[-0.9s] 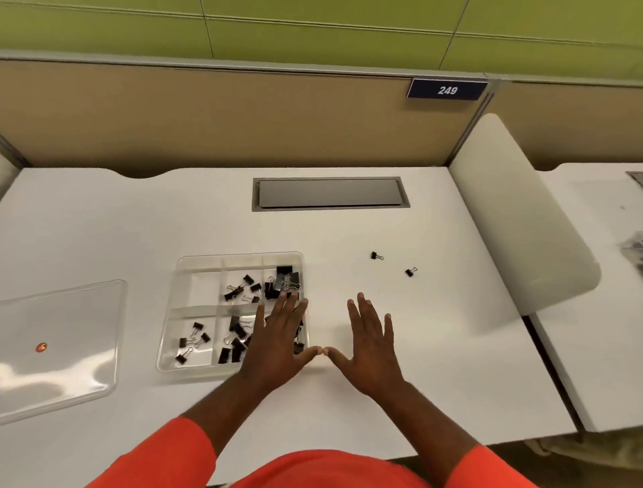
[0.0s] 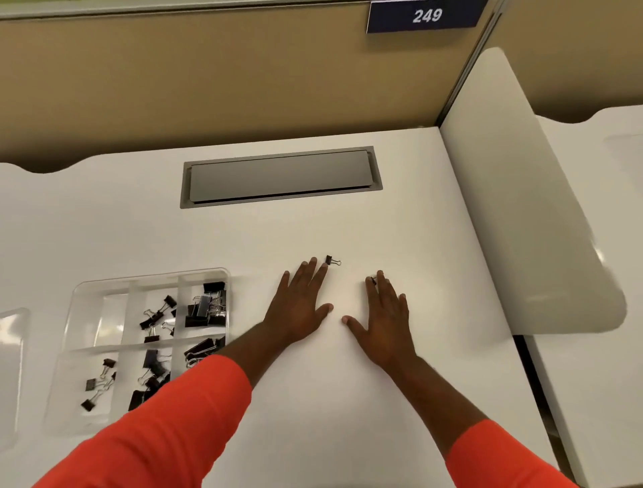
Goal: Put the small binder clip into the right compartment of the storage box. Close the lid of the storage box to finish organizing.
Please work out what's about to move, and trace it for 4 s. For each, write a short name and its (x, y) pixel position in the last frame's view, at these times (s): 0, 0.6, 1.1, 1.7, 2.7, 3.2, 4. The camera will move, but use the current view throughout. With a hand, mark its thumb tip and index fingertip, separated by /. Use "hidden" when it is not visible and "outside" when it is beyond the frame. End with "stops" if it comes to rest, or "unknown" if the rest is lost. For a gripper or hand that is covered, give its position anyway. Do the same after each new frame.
small black binder clip: (332, 261) (335, 271) (324, 304) (290, 345) (72, 400) (44, 428) hidden
small black binder clip: (373, 279) (371, 290) (360, 317) (344, 355) (149, 378) (70, 405) hidden
left hand: (330, 302)/(323, 262) (323, 279)/(333, 265) (312, 312)/(323, 302) (287, 357)/(294, 342) (73, 409)/(68, 389) (28, 442)/(14, 402) outside
right hand: (346, 314)/(371, 279) (364, 305)/(363, 289) (372, 327)/(362, 311) (350, 365)/(332, 348) (147, 388)/(127, 372) (60, 419)/(50, 389) outside

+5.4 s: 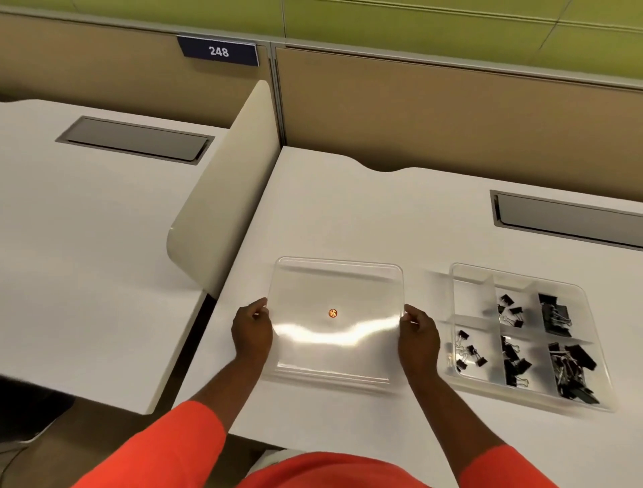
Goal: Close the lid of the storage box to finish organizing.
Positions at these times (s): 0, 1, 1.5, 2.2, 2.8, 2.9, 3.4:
clear plastic lid with orange sticker: (334, 316) (495, 323) (512, 324) (513, 330) (521, 330) stops
left hand: (264, 313)/(267, 302) (426, 321)/(425, 306) (455, 320)/(447, 305) (457, 325)/(447, 308) (510, 349)/(479, 310) (511, 350)/(479, 310) (520, 351)/(483, 308)
right hand: (409, 320)/(408, 309) (593, 340)/(592, 324) (605, 342)/(605, 327) (606, 348)/(605, 334) (583, 361)/(601, 334) stops

